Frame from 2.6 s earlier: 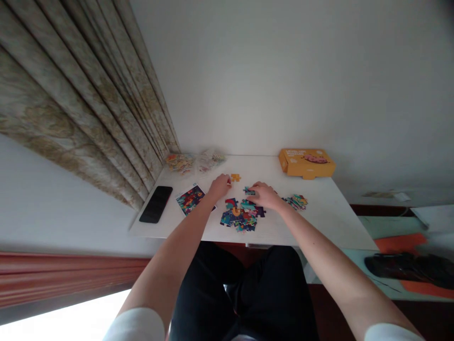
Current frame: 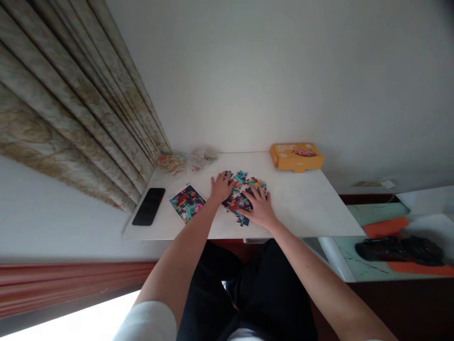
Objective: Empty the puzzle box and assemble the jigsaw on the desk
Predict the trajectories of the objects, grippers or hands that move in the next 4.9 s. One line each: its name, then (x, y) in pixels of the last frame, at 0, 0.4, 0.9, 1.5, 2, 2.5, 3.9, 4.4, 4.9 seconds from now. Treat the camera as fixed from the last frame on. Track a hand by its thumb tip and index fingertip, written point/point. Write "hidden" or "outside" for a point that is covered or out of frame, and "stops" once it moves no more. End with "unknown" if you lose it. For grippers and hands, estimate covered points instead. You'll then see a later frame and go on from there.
pile of colorful puzzle pieces: (240, 196) (235, 185) (237, 176) (236, 174) (237, 173) stops
left hand: (234, 182)/(232, 174) (245, 214)/(243, 197) (241, 186)/(238, 177) (234, 199)/(237, 190) (237, 188)/(235, 178) (243, 181)/(244, 174) (228, 183)/(224, 174) (231, 184)/(232, 176) (229, 212)/(234, 203)
right hand: (238, 208)/(242, 191) (238, 183)/(240, 176) (242, 194)/(245, 181) (246, 180)/(248, 172) (250, 180)/(246, 178) (254, 176)/(251, 176) (245, 174)/(244, 169) (244, 171)/(248, 168) (249, 172)/(250, 167)

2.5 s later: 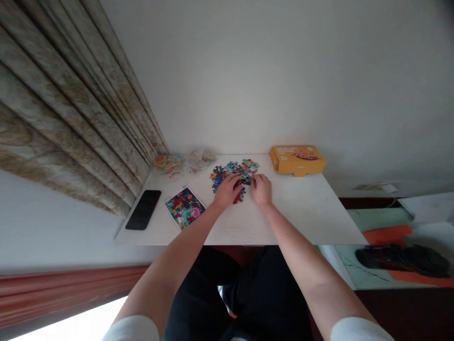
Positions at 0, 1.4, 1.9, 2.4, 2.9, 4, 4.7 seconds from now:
red puzzle piece: hidden hidden hidden hidden (256, 179) (260, 183) (237, 210)
left hand: (241, 184)/(242, 177) (226, 186)/(222, 176) (229, 187)/(231, 178) (227, 217)/(232, 207) (228, 213)/(230, 206) (227, 213)/(230, 208) (223, 192)/(226, 185)
right hand: (253, 179)/(250, 179) (244, 177)/(243, 171) (243, 173)/(247, 170) (249, 175)/(249, 170) (250, 179)/(257, 173) (255, 179)/(259, 178) (240, 199)/(241, 196)

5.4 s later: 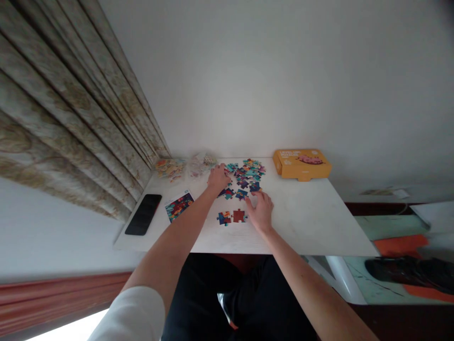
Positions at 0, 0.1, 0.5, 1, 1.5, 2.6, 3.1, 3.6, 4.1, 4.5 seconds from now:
red patterned puzzle piece: (227, 174) (224, 176) (225, 213) (222, 211) (222, 211) (222, 211) hidden hidden hidden hidden
red and teal puzzle piece: (229, 193) (229, 193) (229, 193) (229, 193) (229, 193) (229, 193) (231, 195) (240, 201) (233, 217) (233, 217)
left hand: (227, 177)/(225, 168) (224, 182)/(223, 171) (224, 216)/(229, 207) (218, 183)/(215, 177) (218, 185)/(218, 176) (223, 197)/(226, 187) (213, 189)/(213, 182) (219, 185)/(221, 180) (224, 187)/(224, 185) (235, 176)/(239, 172)
right hand: (247, 196)/(250, 193) (248, 189)/(249, 187) (238, 172)/(242, 168) (239, 214)/(236, 208) (243, 214)/(243, 208) (236, 199)/(236, 193) (230, 197)/(230, 188) (237, 201)/(240, 198) (241, 195)/(241, 190) (248, 179)/(248, 172)

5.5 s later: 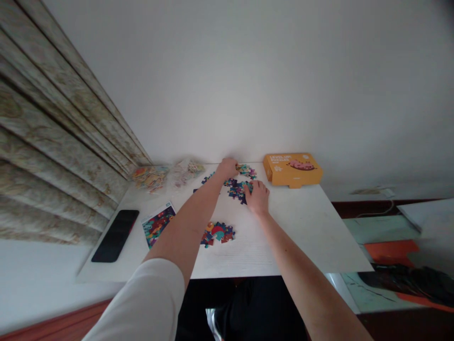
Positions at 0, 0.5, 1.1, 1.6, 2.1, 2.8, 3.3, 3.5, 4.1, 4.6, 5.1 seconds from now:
pile of colorful puzzle pieces: (236, 182) (236, 182) (236, 182) (236, 182) (236, 182) (236, 182) (236, 182) (236, 182) (236, 182) (225, 179) (227, 177)
orange and teal puzzle piece: (238, 168) (232, 164) (225, 225) (223, 228) hidden hidden hidden hidden hidden hidden hidden
dark blue puzzle piece: hidden hidden hidden hidden (244, 197) (244, 197) (248, 211) (237, 231) stops
teal patterned puzzle piece: hidden hidden (257, 170) (256, 207) (230, 225) (230, 225) (230, 225) hidden hidden hidden hidden
left hand: (236, 172)/(236, 168) (234, 170)/(235, 166) (220, 227)/(227, 223) (222, 231)/(226, 225) (221, 208)/(229, 205) (225, 199)/(232, 193) (224, 189)/(231, 184) (233, 196)/(241, 192) (204, 211)/(209, 204) (207, 198)/(210, 192) (210, 187)/(212, 181)
right hand: (247, 185)/(249, 183) (249, 178)/(255, 168) (254, 172)/(255, 167) (249, 202)/(251, 200) (247, 200)/(246, 194) (250, 191)/(252, 185) (249, 215)/(252, 211) (239, 228)/(239, 223) (247, 182)/(249, 174) (248, 180)/(253, 175) (249, 175)/(253, 174)

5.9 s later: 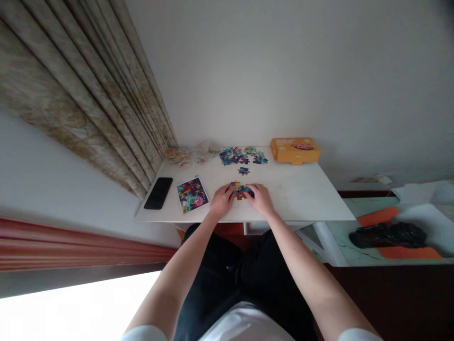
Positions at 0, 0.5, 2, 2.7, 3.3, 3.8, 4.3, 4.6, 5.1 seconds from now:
orange and teal puzzle piece: hidden hidden hidden hidden (248, 191) (247, 189) (247, 189) (236, 189) (236, 190)
left hand: (233, 195)/(237, 188) (226, 187)/(231, 181) (228, 180)/(230, 174) (225, 182)/(229, 172) (235, 196)/(241, 187) (234, 203)/(237, 198) stops
right hand: (245, 193)/(243, 187) (252, 188)/(253, 183) (261, 188)/(256, 181) (252, 186)/(251, 183) (248, 187)/(247, 189) (249, 189)/(249, 187) (249, 188)/(249, 186) (237, 186)/(237, 184) (237, 189)/(234, 186)

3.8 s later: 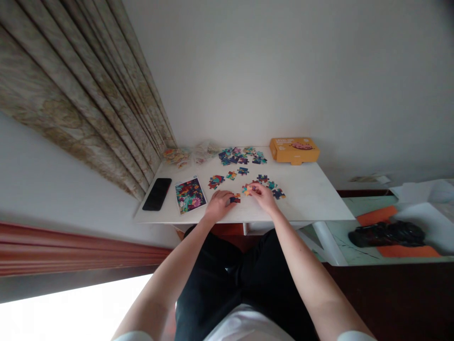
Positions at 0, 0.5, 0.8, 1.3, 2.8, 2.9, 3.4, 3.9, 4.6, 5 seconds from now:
orange and blue puzzle piece: (235, 199) (235, 200) (237, 200) (236, 200) (237, 200) (239, 199) (236, 192) (242, 195) stops
orange and teal puzzle piece: (247, 189) (246, 189) (236, 190) (235, 190) (232, 194) (235, 195) (234, 200) (243, 205) stops
right hand: (248, 189)/(249, 187) (248, 188)/(249, 186) (236, 186)/(237, 184) (237, 189)/(233, 186) (250, 191)/(248, 193) (250, 191)/(248, 193) (235, 203)/(234, 193) (248, 209)/(240, 206) (246, 204)/(239, 202) (266, 183)/(265, 175)

